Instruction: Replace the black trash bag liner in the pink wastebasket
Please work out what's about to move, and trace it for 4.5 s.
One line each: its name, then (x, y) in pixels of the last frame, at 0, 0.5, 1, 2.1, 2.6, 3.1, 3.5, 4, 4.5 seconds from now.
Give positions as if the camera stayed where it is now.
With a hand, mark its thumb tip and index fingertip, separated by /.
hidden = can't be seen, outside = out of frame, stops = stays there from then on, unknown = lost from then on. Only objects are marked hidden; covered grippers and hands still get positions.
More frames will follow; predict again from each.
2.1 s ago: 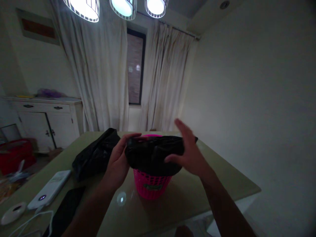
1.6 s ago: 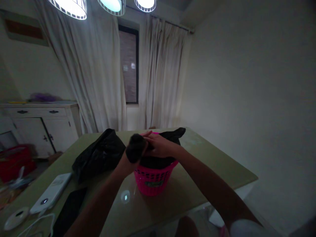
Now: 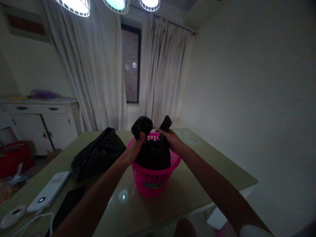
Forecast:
black trash bag: (153, 151) (153, 153) (153, 153) (155, 156) (152, 154) (150, 154) (148, 154) (146, 158) (146, 137)
pink plastic wastebasket: (153, 176) (153, 176) (153, 176) (153, 176) (153, 176) (153, 176) (153, 176) (153, 176) (147, 175)
left hand: (145, 129)/(153, 134) (155, 137)/(153, 130) (158, 135)/(158, 131) (154, 135)/(154, 139) (153, 127)/(154, 133) (153, 128)/(154, 131) (148, 129)/(146, 137) (130, 136)/(123, 127) (153, 174)/(149, 176)

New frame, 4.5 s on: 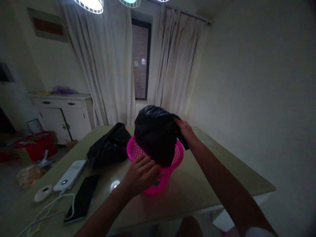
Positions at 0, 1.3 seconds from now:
black trash bag: (157, 134) (198, 163)
black trash bag: (110, 147) (108, 113)
pink plastic wastebasket: (158, 170) (155, 163)
left hand: (163, 170)/(160, 172) (92, 88)/(96, 86)
right hand: (172, 116)/(168, 121) (178, 132)/(181, 121)

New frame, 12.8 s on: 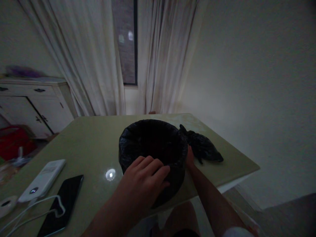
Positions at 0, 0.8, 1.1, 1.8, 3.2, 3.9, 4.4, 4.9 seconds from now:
black trash bag: (153, 155) (156, 156) (155, 157) (150, 161) (144, 127) (85, 109) (82, 144) (86, 148)
left hand: (167, 178)/(169, 171) (170, 154)/(171, 155) (113, 156)/(105, 147) (129, 146)/(133, 146) (106, 137)/(121, 128) (68, 118)/(70, 118) (97, 143)/(100, 132) (141, 155)/(139, 168)

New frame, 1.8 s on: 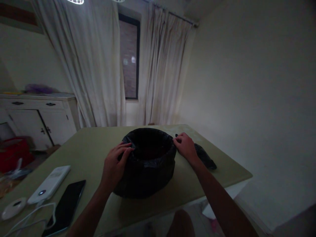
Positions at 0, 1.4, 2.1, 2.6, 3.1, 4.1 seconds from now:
black trash bag: (203, 157) (203, 157) (203, 157) (203, 157) (194, 151) (157, 147)
black trash bag: (147, 163) (141, 131) (97, 120) (94, 146) (96, 150) (96, 150)
left hand: (130, 148)/(133, 149) (118, 135)/(126, 132) (83, 127)/(84, 127) (105, 146)/(107, 138) (139, 155)/(137, 167) (148, 150)/(147, 151)
right hand: (173, 139)/(173, 142) (142, 82)/(142, 85) (127, 117)/(132, 124) (166, 147)/(165, 143) (192, 144)/(191, 143) (167, 134)/(166, 135)

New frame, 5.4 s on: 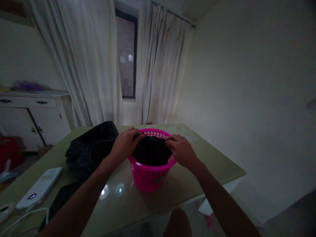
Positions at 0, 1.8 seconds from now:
black trash bag: (151, 150) (145, 161)
left hand: (144, 134)/(143, 137) (92, 160)/(95, 154)
right hand: (166, 144)/(164, 145) (190, 165)/(192, 165)

